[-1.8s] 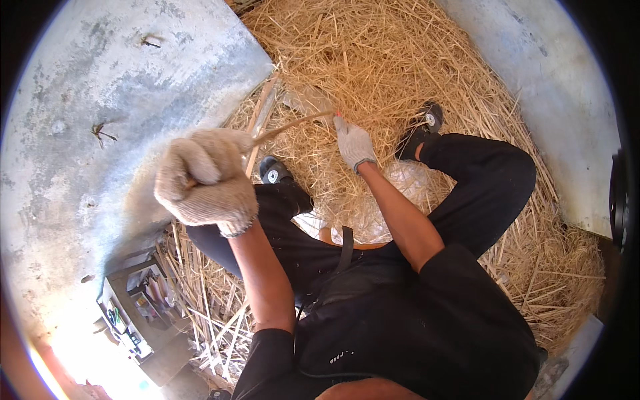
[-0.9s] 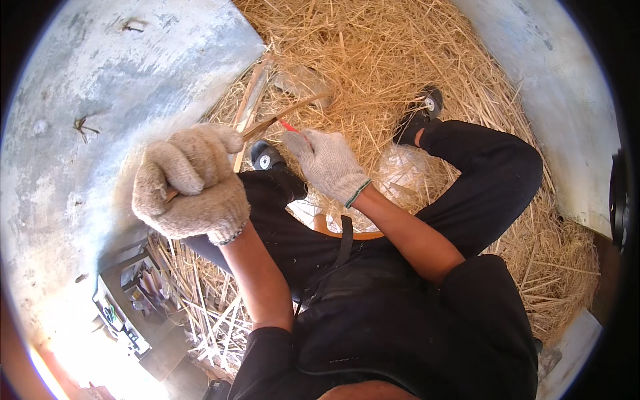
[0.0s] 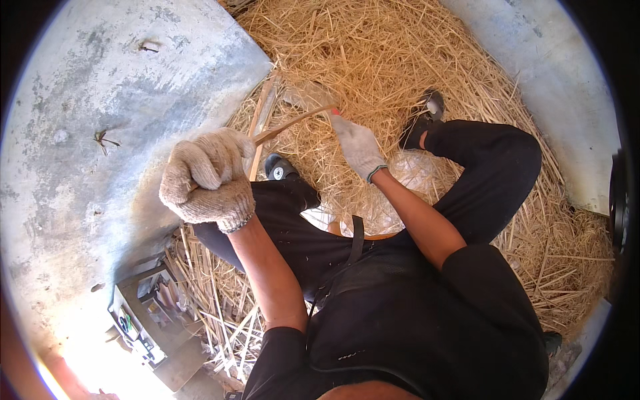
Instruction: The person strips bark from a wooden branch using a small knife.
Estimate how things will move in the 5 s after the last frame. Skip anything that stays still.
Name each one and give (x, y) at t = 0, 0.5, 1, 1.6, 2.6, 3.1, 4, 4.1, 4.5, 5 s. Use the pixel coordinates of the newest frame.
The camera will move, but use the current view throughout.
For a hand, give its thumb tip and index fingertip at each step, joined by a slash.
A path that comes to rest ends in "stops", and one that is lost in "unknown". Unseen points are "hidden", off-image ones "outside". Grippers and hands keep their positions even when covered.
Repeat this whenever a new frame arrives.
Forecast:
long thin wooden stick: (272, 133) (252, 136) (266, 138) (263, 114) (268, 111) (268, 112) (278, 130) (281, 127) (285, 119) (289, 130)
small red-handled knife: (334, 110) (286, 122) (300, 117) (318, 114) (336, 109) (350, 119) (328, 108) (334, 105) (351, 123) (317, 117)
left hand: (173, 168)/(208, 184) (160, 170)/(180, 192) (175, 138)/(200, 166) (169, 118)/(197, 145) (161, 125)/(191, 152) (161, 125)/(188, 153) (178, 130)/(208, 155) (182, 124)/(212, 150) (176, 120)/(212, 149) (201, 119)/(222, 153)
right hand: (337, 121)/(341, 135) (287, 131)/(304, 138) (302, 121)/(315, 141) (320, 126)/(325, 130) (334, 112)/(348, 130) (348, 119)/(356, 130) (327, 115)/(333, 126) (335, 111)/(342, 119) (352, 115)/(358, 126) (320, 134)/(328, 139)

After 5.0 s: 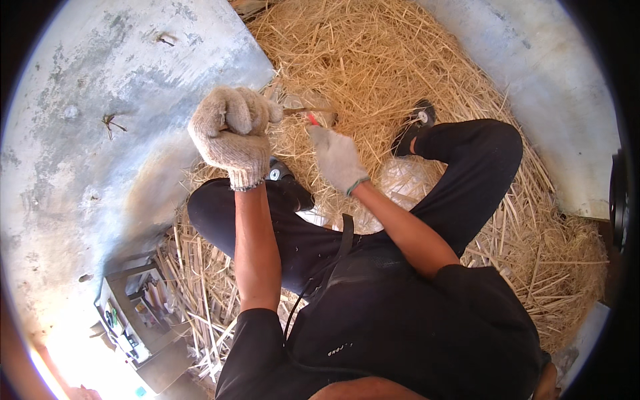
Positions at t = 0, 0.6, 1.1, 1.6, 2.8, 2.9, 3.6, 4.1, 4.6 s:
long thin wooden stick: (290, 111) (297, 116) (299, 111) (284, 107) (292, 108) (293, 105) (281, 119) (268, 116) (262, 112)
small red-handled knife: (311, 118) (336, 140) (339, 133) (310, 117) (326, 121) (355, 155) (320, 128) (319, 122) (336, 129)
left hand: (216, 97)/(230, 128) (206, 114)/(228, 141) (213, 114)/(237, 142) (195, 108)/(219, 139) (203, 96)/(224, 128) (212, 97)/(232, 127) (196, 110)/(219, 136) (174, 119)/(197, 147) (164, 122)/(197, 149)
right hand: (314, 133)/(321, 140) (332, 134)/(335, 149) (335, 131)/(340, 149) (314, 127)/(317, 141) (329, 133)/(336, 151) (343, 139)/(350, 156) (321, 134)/(328, 155) (322, 127)/(327, 143) (337, 131)/(346, 143)

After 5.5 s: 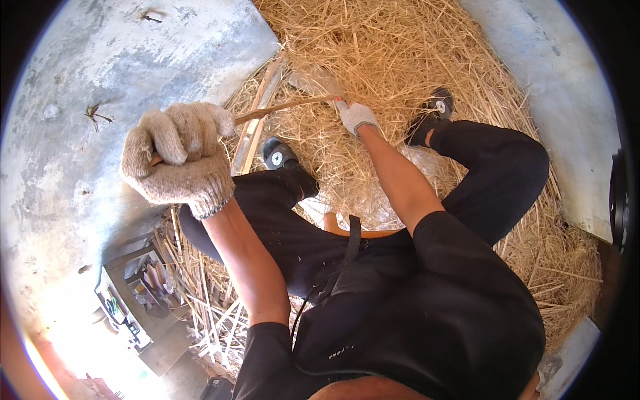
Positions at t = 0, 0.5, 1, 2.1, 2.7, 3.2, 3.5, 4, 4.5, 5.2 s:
long thin wooden stick: (258, 113) (239, 114) (231, 109) (238, 114) (293, 115) (301, 111) (291, 108) (310, 111) (309, 110) (304, 111)
small red-handled knife: (338, 99) (358, 109) (368, 85) (380, 97) (303, 115) (315, 121) (322, 116) (345, 113) (335, 110) (317, 115)
left hand: (131, 138)/(170, 159) (107, 165)/(141, 186) (88, 189)/(122, 204) (93, 187)/(127, 207) (215, 91)/(232, 125) (165, 141)/(207, 170) (151, 137)/(199, 163) (172, 139)/(223, 163) (178, 133)/(218, 172) (172, 133)/(214, 166)
right hand: (340, 98)/(353, 115) (357, 107)/(367, 121) (366, 102)/(375, 104) (374, 102)/(376, 114) (307, 133)/(308, 144) (318, 134)/(321, 147) (318, 133)/(316, 148) (340, 119)/(343, 131) (333, 122)/(335, 138) (319, 127)/(326, 142)

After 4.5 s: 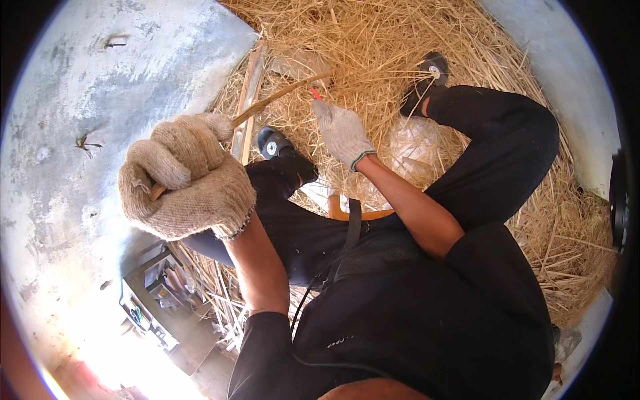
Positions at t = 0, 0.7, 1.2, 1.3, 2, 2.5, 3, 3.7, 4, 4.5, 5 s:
long thin wooden stick: (254, 109) (249, 112) (246, 110) (252, 114) (236, 104) (256, 104) (249, 109) (249, 106) (257, 101) (267, 100) (238, 117)
small red-handled knife: (315, 93) (294, 101) (301, 89) (294, 98) (301, 90) (313, 90) (325, 87) (347, 102) (336, 94) (353, 101) (268, 108)
left hand: (129, 169)/(177, 193) (125, 170)/(173, 187) (124, 163)/(171, 178) (127, 167)/(174, 179) (113, 157)/(144, 172) (126, 158)/(165, 170) (117, 156)/(163, 175) (117, 155)/(162, 176) (118, 149)/(163, 172) (120, 151)/(169, 174) (127, 168)/(164, 175)
right hand: (313, 106)/(321, 121) (297, 114)/(310, 127) (304, 104)/(313, 122) (297, 109)/(310, 127) (301, 107)/(310, 119) (311, 101)/(321, 114) (324, 97)/(334, 110) (343, 104)/(349, 115) (333, 103)/(343, 115) (344, 90)/(352, 106) (276, 122)/(289, 129)

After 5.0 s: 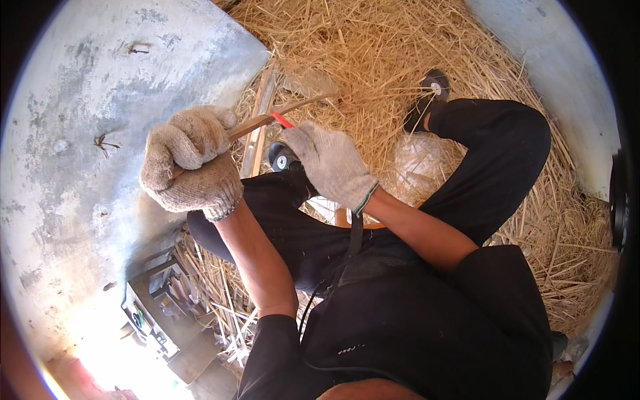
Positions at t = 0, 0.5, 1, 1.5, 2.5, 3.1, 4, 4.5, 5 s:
long thin wooden stick: (258, 121) (237, 146) (243, 155) (250, 153) (256, 138) (278, 116) (319, 109) (342, 116) (335, 123)
small red-handled knife: (281, 120) (272, 128) (293, 126) (303, 118) (332, 97) (334, 101) (332, 100) (330, 101) (343, 119)
left hand: (158, 156)/(189, 167) (154, 165)/(184, 178) (172, 160)/(199, 180) (171, 157)/(204, 167) (178, 145)/(207, 164) (177, 122)/(212, 114) (171, 151)/(252, 169) (201, 161)/(278, 191) (192, 143)/(264, 177)
right hand: (289, 132)/(300, 140) (282, 147)/(300, 145) (304, 145)/(313, 140) (312, 135)/(319, 149) (335, 113)/(337, 123) (339, 114)/(342, 123) (337, 107)/(344, 141) (338, 107)/(340, 137) (347, 115)/(352, 139)

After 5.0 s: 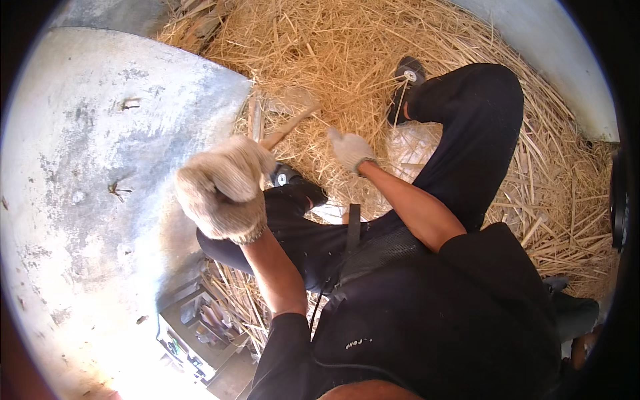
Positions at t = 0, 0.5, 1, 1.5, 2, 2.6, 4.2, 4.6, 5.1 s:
long thin wooden stick: (274, 138) (242, 142) (257, 144) (231, 166) (221, 159) (206, 150) (217, 133) (216, 139) (223, 127)
small red-handled knife: (328, 127) (295, 127) (301, 116) (317, 116) (322, 122) (301, 95) (305, 108) (287, 116) (324, 111)
left hand: (169, 176)/(230, 191) (140, 190)/(188, 205) (171, 183)/(222, 194) (169, 221)/(224, 223) (168, 216)/(226, 214) (138, 204)/(185, 190) (143, 185)/(190, 181) (141, 190)/(182, 181) (139, 181)/(187, 178)
right hand: (329, 123)/(342, 143) (296, 134)/(307, 152) (305, 123)/(320, 149) (319, 125)/(329, 145) (318, 130)/(339, 147) (305, 102)/(329, 127) (303, 111)/(321, 131) (283, 125)/(303, 137) (323, 106)/(339, 117)

